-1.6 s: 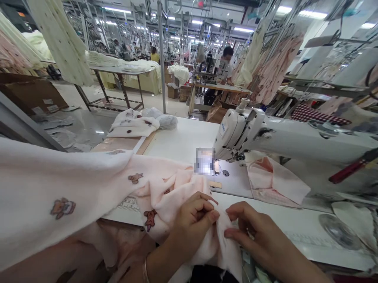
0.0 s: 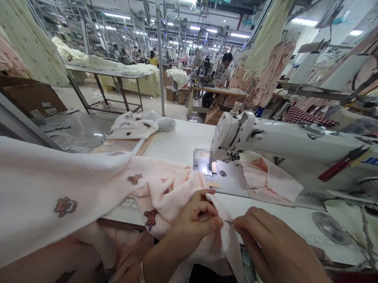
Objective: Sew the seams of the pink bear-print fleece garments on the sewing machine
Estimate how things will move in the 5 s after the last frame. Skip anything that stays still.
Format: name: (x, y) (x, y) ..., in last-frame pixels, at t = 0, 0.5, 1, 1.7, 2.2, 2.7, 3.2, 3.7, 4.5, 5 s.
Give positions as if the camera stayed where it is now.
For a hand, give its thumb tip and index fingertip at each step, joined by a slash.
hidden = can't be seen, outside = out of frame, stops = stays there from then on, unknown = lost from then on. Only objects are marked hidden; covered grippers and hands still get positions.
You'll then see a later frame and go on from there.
left hand: (225, 221)/(219, 221) (225, 222)/(219, 222) (225, 221)/(218, 221) (222, 216)/(216, 218) (223, 217)/(217, 219) (222, 217)/(217, 219) (223, 218)/(217, 221) (225, 220)/(220, 222) (236, 235)/(222, 210) (204, 250)/(197, 244)
right hand: (242, 230)/(238, 236) (238, 227)/(233, 231) (242, 230)/(233, 230) (237, 224)/(231, 225) (239, 226)/(230, 223) (236, 225)/(231, 226) (243, 219)/(239, 216) (232, 222)/(228, 224) (247, 231)/(249, 245) (267, 217)/(266, 214)

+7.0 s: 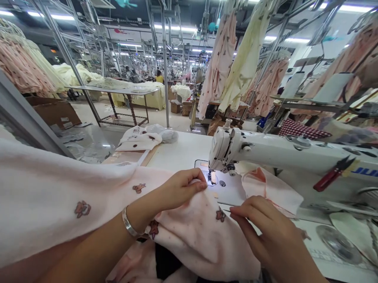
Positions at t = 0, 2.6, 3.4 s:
pink bear-print fleece garment: (155, 216) (164, 225) (161, 209)
left hand: (207, 183)/(204, 188) (194, 197)/(189, 195) (193, 184)/(182, 180)
right hand: (237, 213)/(231, 212) (253, 262)/(247, 235) (234, 240)/(249, 256)

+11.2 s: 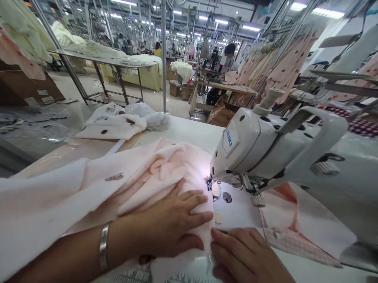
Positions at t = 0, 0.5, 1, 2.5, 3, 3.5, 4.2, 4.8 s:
pink bear-print fleece garment: (139, 186) (138, 164) (141, 156) (19, 270) outside (105, 217) (110, 215) (132, 192)
left hand: (204, 247)/(216, 217) (202, 204)/(203, 195) (204, 188)/(203, 182) unknown
right hand: (220, 261)/(214, 248) (216, 215)/(209, 208) (218, 208)/(211, 201) unknown

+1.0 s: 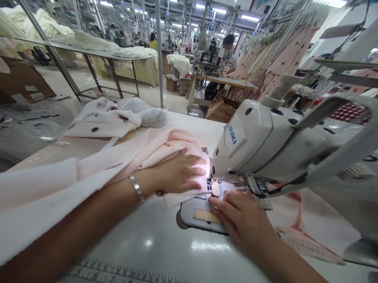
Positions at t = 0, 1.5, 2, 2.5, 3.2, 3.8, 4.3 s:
pink bear-print fleece garment: (135, 156) hidden hidden (95, 224) (101, 222) (125, 195) (142, 174)

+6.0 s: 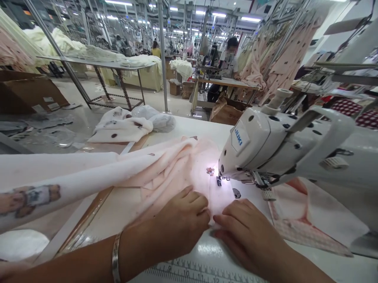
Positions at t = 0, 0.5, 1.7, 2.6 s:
pink bear-print fleece garment: (155, 171) (159, 163) (164, 165) (154, 177)
left hand: (205, 225)/(205, 227) (212, 195)/(215, 189) (219, 196)/(213, 203) (201, 223)/(202, 195)
right hand: (220, 230)/(216, 229) (226, 209)/(222, 204) (243, 184)/(231, 190) (236, 196)/(230, 191)

